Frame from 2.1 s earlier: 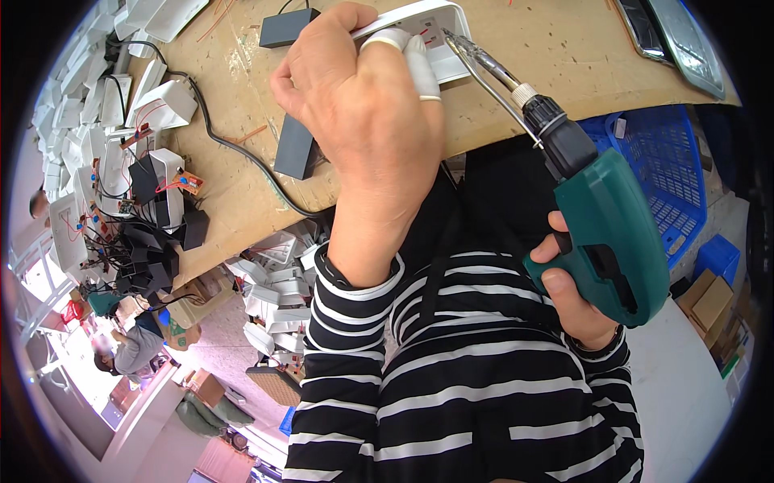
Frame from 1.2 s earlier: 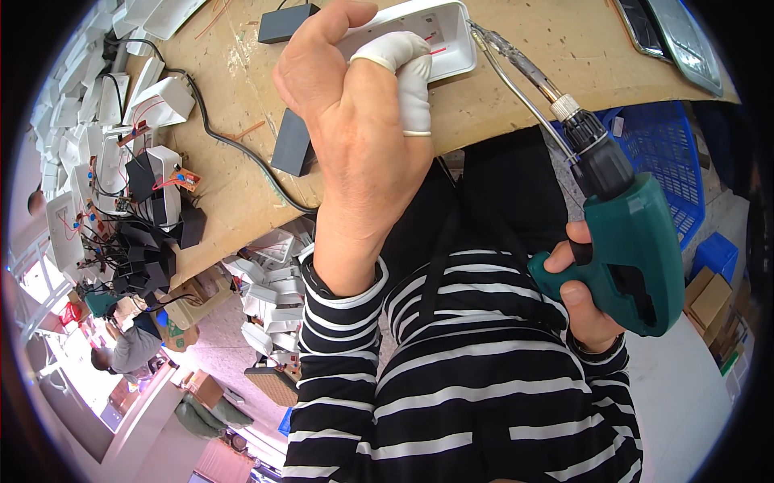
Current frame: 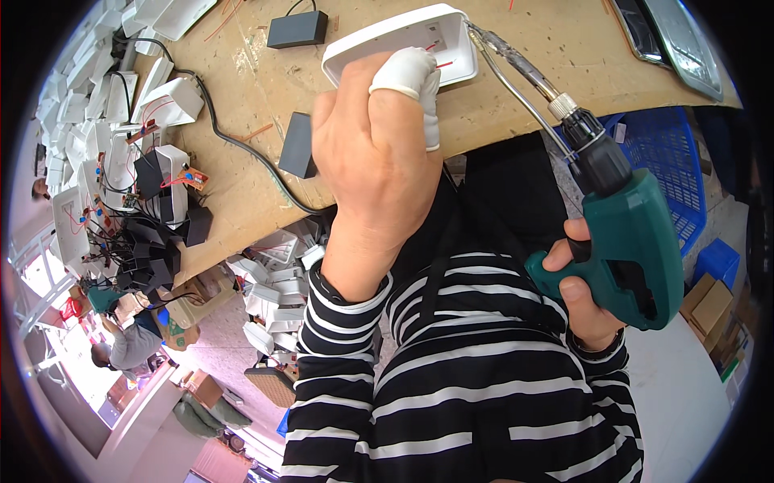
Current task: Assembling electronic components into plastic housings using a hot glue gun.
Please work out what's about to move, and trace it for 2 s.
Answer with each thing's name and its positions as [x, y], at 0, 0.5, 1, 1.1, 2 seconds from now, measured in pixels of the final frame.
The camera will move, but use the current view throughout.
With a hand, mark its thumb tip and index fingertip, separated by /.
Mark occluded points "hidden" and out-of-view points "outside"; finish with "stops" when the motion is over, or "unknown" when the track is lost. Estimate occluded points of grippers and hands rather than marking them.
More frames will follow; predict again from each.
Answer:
green soldering gun: [626, 239] [632, 241] [622, 236] [616, 234] [595, 205]
white plastic housing: [399, 46] [399, 46] [417, 44] stops
left hand: [421, 88]/[420, 60] [412, 78]/[406, 56] [410, 63]/[402, 52] [409, 61]/[398, 51] [415, 61]/[401, 61]
right hand: [564, 285]/[590, 221] [570, 284]/[596, 224] [560, 282]/[588, 221] [557, 281]/[582, 220] [541, 257]/[554, 198]

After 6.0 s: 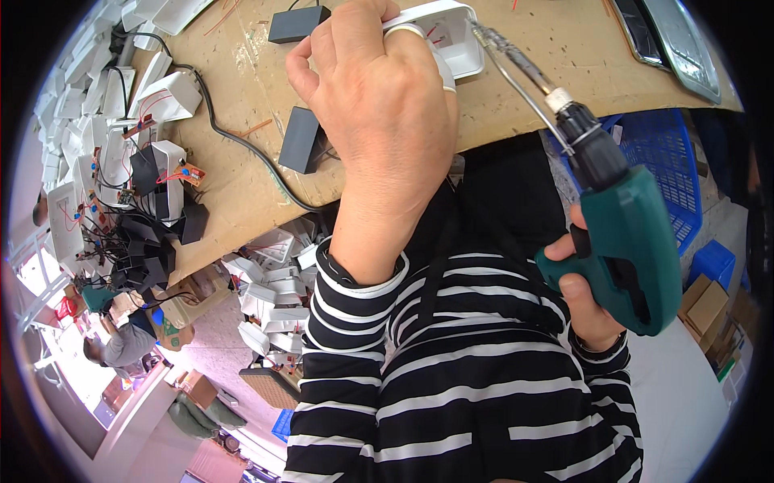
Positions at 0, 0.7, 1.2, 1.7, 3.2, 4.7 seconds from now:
green soldering gun: [626, 239] [620, 227] [617, 228] [618, 228] [596, 191] [617, 216]
right hand: [560, 281]/[586, 215] [561, 274]/[582, 206] [556, 273]/[580, 207] [556, 273]/[580, 208] [543, 238]/[559, 205] [557, 262]/[582, 196]

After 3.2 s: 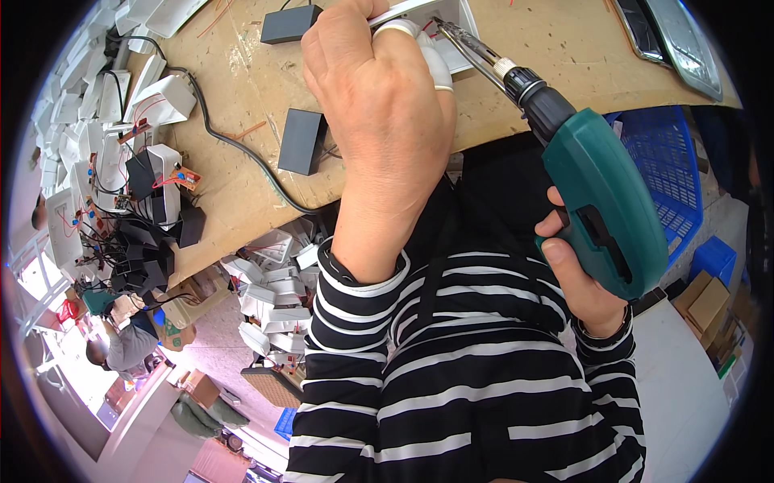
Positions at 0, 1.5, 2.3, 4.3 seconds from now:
green soldering gun: [597, 191] [620, 216] [650, 222] [665, 181]
black box with circuit board and red wires: [301, 142] [302, 142] [301, 143] [85, 321]
right hand: [544, 238]/[560, 204] [558, 262]/[583, 196] [589, 267]/[625, 189] [617, 213]/[641, 150]

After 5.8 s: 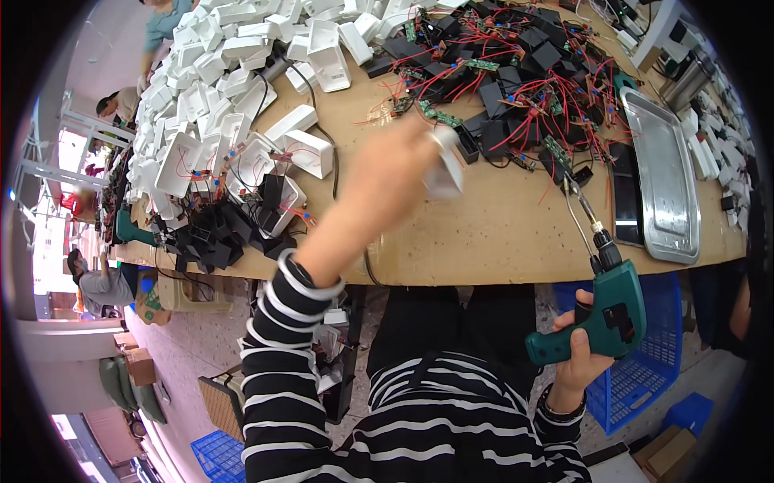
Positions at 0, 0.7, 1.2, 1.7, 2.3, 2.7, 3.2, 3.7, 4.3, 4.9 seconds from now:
green soldering gun: [616, 308] [617, 332] [622, 326] [618, 330] [483, 273] [502, 252] [516, 250] [526, 245] [570, 268] [554, 268]
white plastic housing: [443, 163] [466, 221] stops
black box with circuit board and red wires: hidden hidden [399, 171] [371, 168] [369, 251] [429, 318] [403, 278] [425, 281] [466, 259] [479, 259]
left hand: [427, 158]/[439, 141] [451, 166]/[437, 144] [376, 191]/[376, 163] [386, 188]/[377, 155] [395, 277]/[356, 226] [429, 339]/[440, 308] [420, 294]/[427, 251] [430, 289]/[430, 272] [453, 265]/[465, 255] [463, 262]/[475, 253]
right hand: [581, 327]/[607, 290] [582, 351]/[612, 312] [588, 347]/[616, 307] [580, 351]/[612, 307] [480, 332]/[453, 245] [501, 317]/[476, 232] [528, 306]/[489, 228] [538, 293]/[494, 225] [560, 304]/[549, 248] [544, 300]/[529, 250]

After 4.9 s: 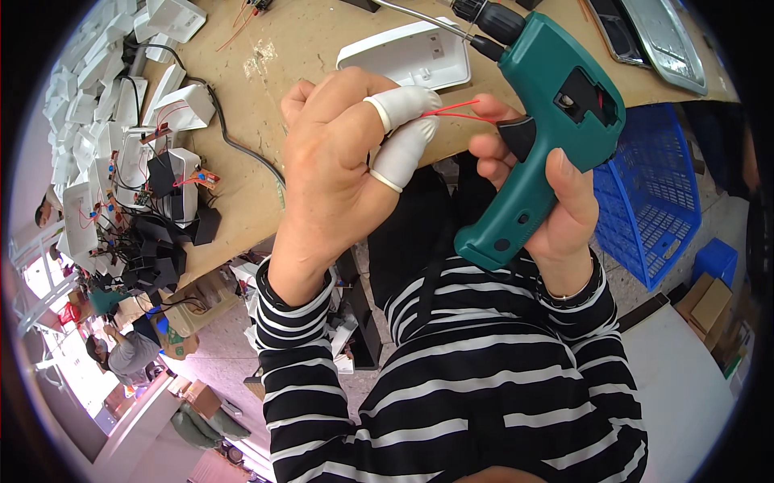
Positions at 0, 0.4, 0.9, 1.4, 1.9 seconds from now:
green soldering gun: [561, 97] [565, 84] [560, 62] [540, 57] [538, 61]
black box with circuit board and red wires: [435, 112] [433, 107] [277, 82] [289, 174] [295, 180]
left hand: [415, 129]/[425, 107] [386, 109]/[400, 89] [180, 127]/[175, 97] [404, 114]/[406, 97] [403, 102]/[400, 85]
right hand: [566, 149]/[509, 83] [572, 140]/[520, 74] [562, 103]/[519, 41] [542, 83]/[502, 40] [538, 83]/[502, 42]

